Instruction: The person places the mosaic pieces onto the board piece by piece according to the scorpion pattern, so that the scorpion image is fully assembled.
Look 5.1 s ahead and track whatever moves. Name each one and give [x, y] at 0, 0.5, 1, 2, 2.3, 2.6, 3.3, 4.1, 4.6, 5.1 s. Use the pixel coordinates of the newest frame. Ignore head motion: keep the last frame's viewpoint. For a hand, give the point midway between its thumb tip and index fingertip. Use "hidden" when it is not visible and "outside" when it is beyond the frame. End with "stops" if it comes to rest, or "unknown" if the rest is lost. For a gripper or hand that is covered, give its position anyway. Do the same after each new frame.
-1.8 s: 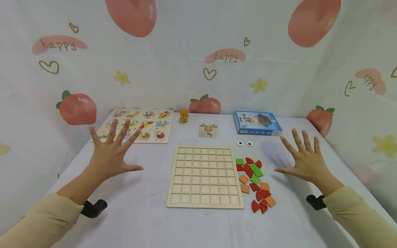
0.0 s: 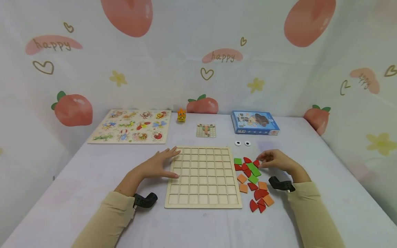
red quarter-circle mosaic piece: [256, 163] [256, 163] [256, 161] [229, 146] [222, 147] [217, 151] stops
right hand: [257, 164] [255, 165] [255, 161] [226, 144] [220, 145] [216, 149] [216, 149] [216, 150] [229, 152] [243, 157]

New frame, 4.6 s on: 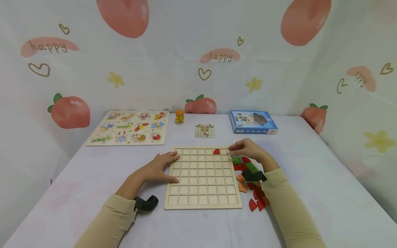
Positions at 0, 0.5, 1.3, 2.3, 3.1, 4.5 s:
red quarter-circle mosaic piece: [246, 160] [246, 160] [245, 158] [240, 155] [226, 155] [224, 158]
right hand: [228, 152] [242, 156] [243, 160] [237, 155] [226, 156] [224, 156]

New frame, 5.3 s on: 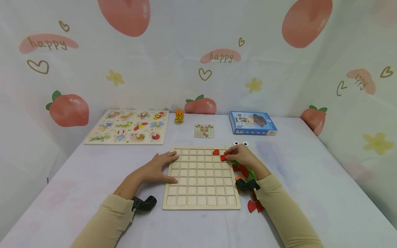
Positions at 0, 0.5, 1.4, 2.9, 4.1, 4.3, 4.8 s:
green square mosaic piece: [236, 163] [236, 163] [236, 162] [216, 157] stops
right hand: [224, 157] [225, 155] [236, 164] [216, 156] [228, 158] [233, 161] [239, 168]

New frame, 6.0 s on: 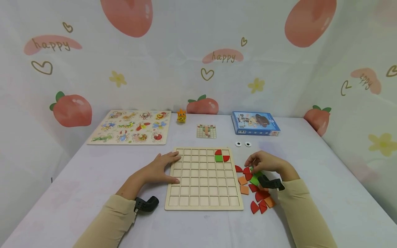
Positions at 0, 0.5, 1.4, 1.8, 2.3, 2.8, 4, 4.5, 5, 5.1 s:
red quarter-circle mosaic piece: [246, 170] [246, 171] [248, 173] [248, 171] [248, 171] [248, 167] [213, 154] [212, 157] stops
right hand: [247, 171] [245, 174] [247, 175] [247, 175] [247, 174] [245, 171] [210, 153] [209, 155] [207, 158] [208, 158]

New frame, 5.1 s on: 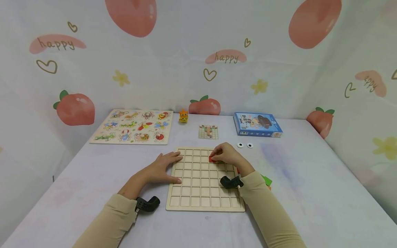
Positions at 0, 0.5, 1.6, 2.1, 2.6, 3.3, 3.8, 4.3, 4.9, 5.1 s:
orange square mosaic piece: [243, 182] [243, 182] [243, 182] [243, 182] [243, 183] [244, 182] [240, 176] [231, 168] [217, 160] [213, 160]
right hand: [209, 159] [214, 156] [239, 174] [240, 182] [241, 185] [242, 184] [239, 176] [228, 168] [214, 160] [210, 158]

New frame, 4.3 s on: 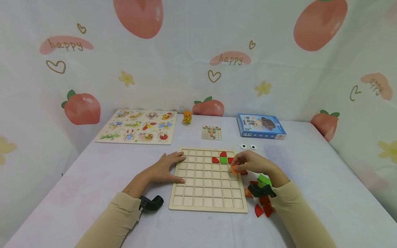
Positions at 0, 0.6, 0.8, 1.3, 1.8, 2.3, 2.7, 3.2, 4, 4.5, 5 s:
orange square mosaic piece: [234, 169] [220, 161] [216, 160] [208, 158] stops
right hand: [232, 169] [218, 161] [213, 159] [206, 158] [205, 159] [206, 158] [212, 159] [228, 164] [241, 173] [241, 173] [238, 171]

